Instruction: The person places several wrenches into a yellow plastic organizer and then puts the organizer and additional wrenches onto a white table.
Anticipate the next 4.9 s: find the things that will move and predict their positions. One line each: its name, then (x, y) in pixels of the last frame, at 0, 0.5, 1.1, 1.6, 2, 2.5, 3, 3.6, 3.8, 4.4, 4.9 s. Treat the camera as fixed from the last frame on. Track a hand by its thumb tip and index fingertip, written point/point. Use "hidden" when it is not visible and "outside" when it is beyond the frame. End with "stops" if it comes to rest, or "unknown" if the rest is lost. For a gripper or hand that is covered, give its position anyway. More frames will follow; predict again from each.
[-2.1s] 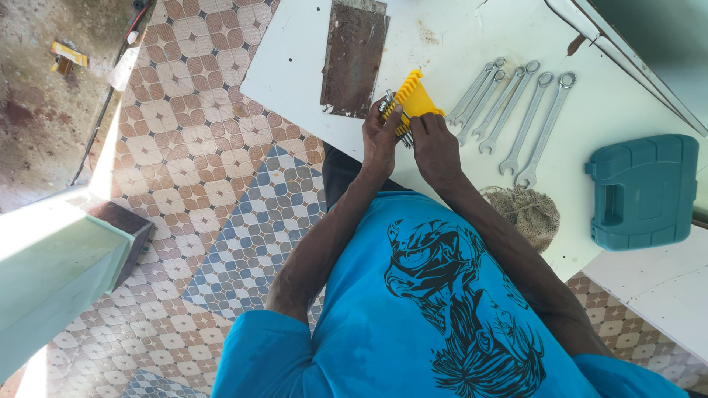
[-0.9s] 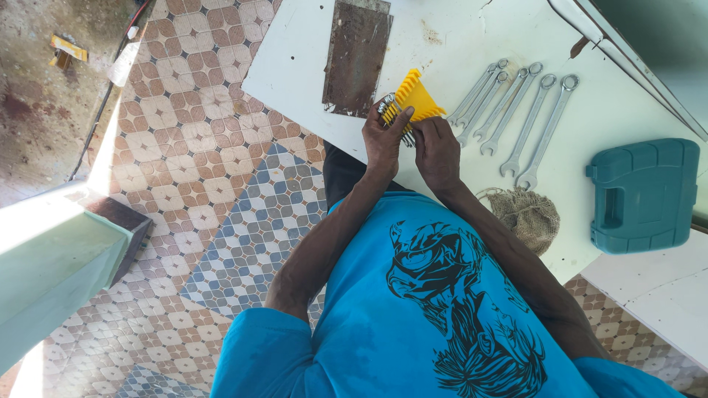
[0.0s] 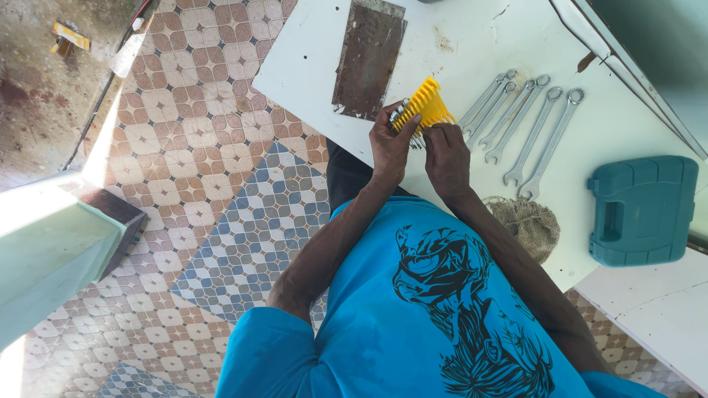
yellow plastic wrench organizer: (428, 107) (425, 107) (423, 106) (416, 109) (415, 106) (418, 103) (425, 104) (432, 101) (427, 103) (429, 100) (393, 97)
small silver wrench: hidden (418, 122) (413, 119) (408, 125) (411, 122) (412, 119) (414, 121) (422, 120) (419, 119) (423, 117) (471, 106)
left hand: (417, 117)/(407, 104) (404, 108)/(404, 92) (397, 103)/(398, 95) (386, 101)/(392, 99) (378, 106)/(393, 92) (381, 106)/(392, 93) (394, 111)/(398, 98) (406, 114)/(404, 95) (407, 117)/(401, 96) (411, 116)/(402, 93) (377, 111)/(374, 100)
right hand: (424, 136)/(426, 132) (426, 139)/(427, 135) (428, 137)/(430, 133) (422, 140)/(425, 135) (430, 137)/(429, 134) (431, 140)/(432, 133) (427, 142)/(428, 134) (437, 139)/(440, 133) (436, 135)/(440, 132) (441, 133)/(438, 122) (482, 118)/(477, 116)

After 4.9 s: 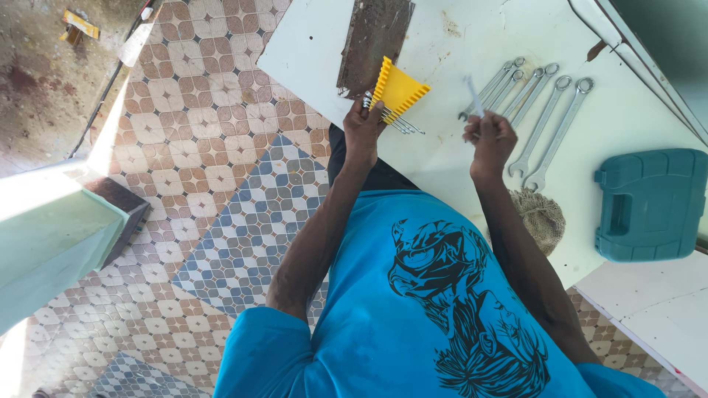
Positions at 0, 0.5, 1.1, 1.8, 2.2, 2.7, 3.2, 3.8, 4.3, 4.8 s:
yellow plastic wrench organizer: (397, 90) (407, 85) (419, 94) (421, 94) (422, 96) (426, 97) (424, 99) stops
small silver wrench: (476, 99) (460, 115) stops
small silver wrench: (396, 115) (405, 114) (414, 118) (416, 113) (424, 116) (424, 113) (414, 121) (407, 127) stops
left hand: (381, 103)/(378, 93) (391, 101)/(387, 87) (402, 115)/(392, 88) (403, 118)/(395, 90) (403, 121)/(396, 91) (407, 118)/(399, 90) (407, 118)/(398, 91) (389, 104)/(400, 101) (385, 100)/(395, 98) (389, 100)/(402, 98)
right hand: (486, 112)/(482, 110) (423, 130)/(419, 119) (423, 133)/(436, 137) (436, 129)/(417, 136) (430, 137)/(434, 141) (433, 133)/(444, 139) (425, 141)/(432, 151) (417, 148)/(428, 151) (422, 142)/(427, 145) (423, 135)/(415, 137)

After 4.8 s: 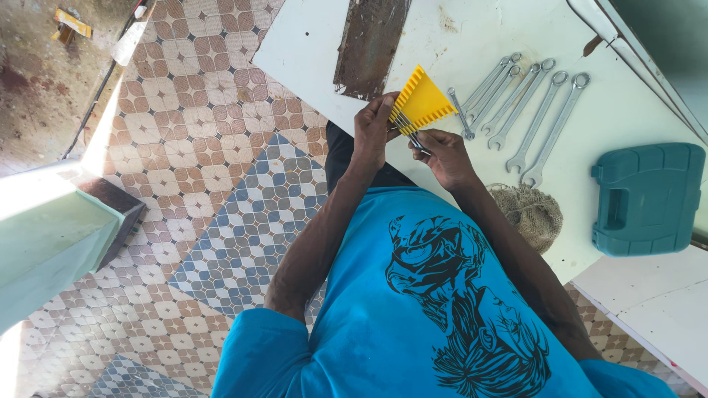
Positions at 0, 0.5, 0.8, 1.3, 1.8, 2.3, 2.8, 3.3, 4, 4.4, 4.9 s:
yellow plastic wrench organizer: (420, 101) (414, 101) (407, 99) (399, 103) (403, 101) (416, 101) (418, 102) (417, 102) (409, 101) (378, 99) (393, 103)
small silver wrench: (460, 114) (460, 114) (460, 114) (459, 111) (453, 105) (408, 116) (409, 120) (408, 121) (407, 122) hidden hidden
left hand: (388, 100)/(401, 98) (377, 100)/(395, 99) (379, 105)/(388, 102) (369, 106)/(379, 100) (375, 105)/(386, 98) (380, 106)/(393, 102) (402, 107)/(400, 103) (398, 106)/(398, 104) (379, 97)/(391, 106) (350, 97)/(357, 104) (366, 100)/(374, 105)
right hand: (422, 135)/(414, 137) (427, 132)/(412, 131) (424, 142)/(413, 133) (456, 131)/(468, 118) (451, 127)/(454, 124) (417, 129)/(419, 125) (414, 134)/(419, 128) (416, 134)/(425, 133) (431, 133)/(426, 130) (469, 99)/(474, 102) (464, 100)/(468, 105)

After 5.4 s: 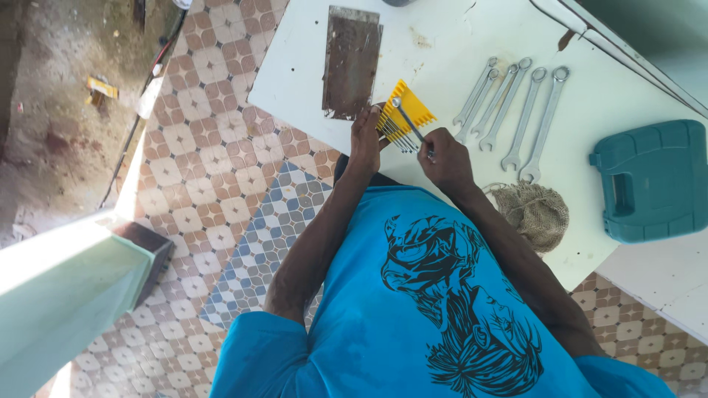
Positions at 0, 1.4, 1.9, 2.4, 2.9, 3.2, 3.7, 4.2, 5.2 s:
slim silver combination wrench: (412, 126) (399, 121) (395, 119) (391, 123) (391, 125) (387, 127) (385, 123) (388, 125) (397, 121)
left hand: (376, 109)/(387, 107) (387, 111)/(393, 101) (385, 110)/(390, 102) (389, 108)/(385, 105) (387, 109)/(382, 104) (383, 110)/(379, 107) (374, 99)/(380, 104) (367, 96)/(385, 101) (380, 100)/(390, 96)
right hand: (421, 146)/(428, 141) (410, 141)/(414, 141) (406, 140)/(411, 138) (399, 144)/(407, 150) (397, 145)/(406, 151) (394, 143)/(403, 148) (395, 136)/(387, 142) (399, 140)/(388, 146) (406, 145)/(396, 143)

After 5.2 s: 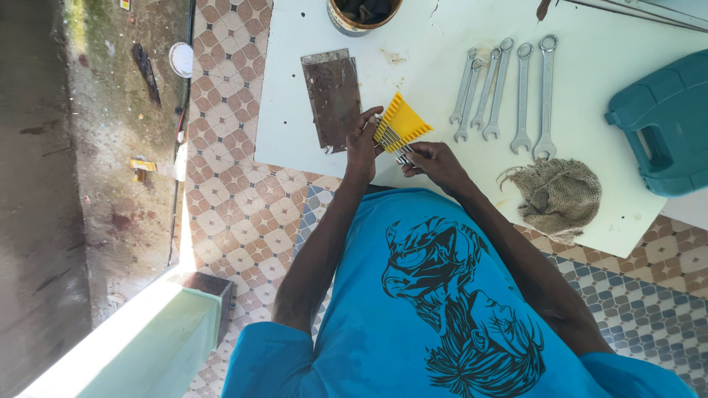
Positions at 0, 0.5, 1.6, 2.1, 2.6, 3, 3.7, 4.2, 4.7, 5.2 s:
yellow plastic wrench organizer: (400, 123) (399, 124) (374, 118) (383, 116) (391, 111) (399, 110) (392, 118) (389, 121) (385, 122) (366, 133)
slim silver combination wrench: (394, 134) (393, 137) (378, 137) (387, 135) (392, 131) hidden hidden hidden hidden hidden
silver combination wrench: (464, 86) (464, 86) (452, 86) (446, 92) (402, 117) (390, 119) (386, 132) (386, 135) (385, 133) (372, 143)
silver combination wrench: (469, 101) (469, 101) (469, 101) (469, 101) (469, 101) (469, 101) (469, 101) (469, 101) (469, 101) (458, 92)
left hand: (373, 118)/(382, 110) (375, 123)/(381, 120) (355, 125)/(356, 122) (364, 123)/(364, 119) (367, 119)/(372, 111) (374, 121)/(380, 114) (362, 116)/(375, 121) (356, 119)/(371, 118) (349, 118)/(364, 118) (335, 130)/(346, 133)
right hand: (410, 153)/(400, 153) (409, 151)/(400, 155) (446, 103)/(456, 101) (457, 112)/(447, 111) (424, 130)/(418, 132) (411, 132)/(412, 126) (406, 144)/(412, 143) (408, 146)/(410, 142) (413, 142)/(405, 141) (451, 106)/(462, 103)

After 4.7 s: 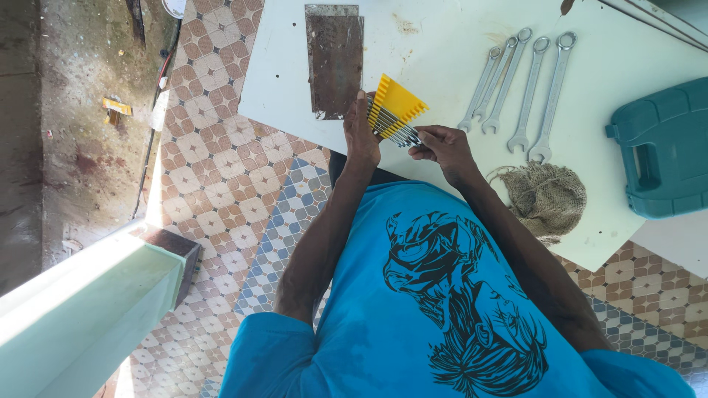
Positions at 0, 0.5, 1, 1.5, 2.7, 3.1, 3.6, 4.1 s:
yellow plastic wrench organizer: (396, 106) (373, 114) (388, 110) (407, 105) (402, 107) (403, 107) (404, 111) (400, 118)
silver combination wrench: (396, 119) (378, 128) (392, 125) hidden hidden hidden hidden hidden
silver combination wrench: (480, 90) (478, 89) (476, 92) (404, 112) (408, 120) (410, 123) (406, 121) (402, 126)
left hand: (359, 96)/(374, 98) (341, 106)/(352, 110) (353, 103)/(361, 109) (373, 99)/(386, 102) (369, 96)/(382, 98) (370, 95)/(383, 97) (370, 99)/(384, 99) (367, 103)/(379, 103)
right hand: (422, 133)/(414, 130) (467, 101)/(478, 99) (469, 94)/(477, 97) (414, 124)/(424, 124) (422, 134)/(430, 129) (422, 141)/(424, 129) (426, 131)/(422, 127) (423, 137)/(419, 136)

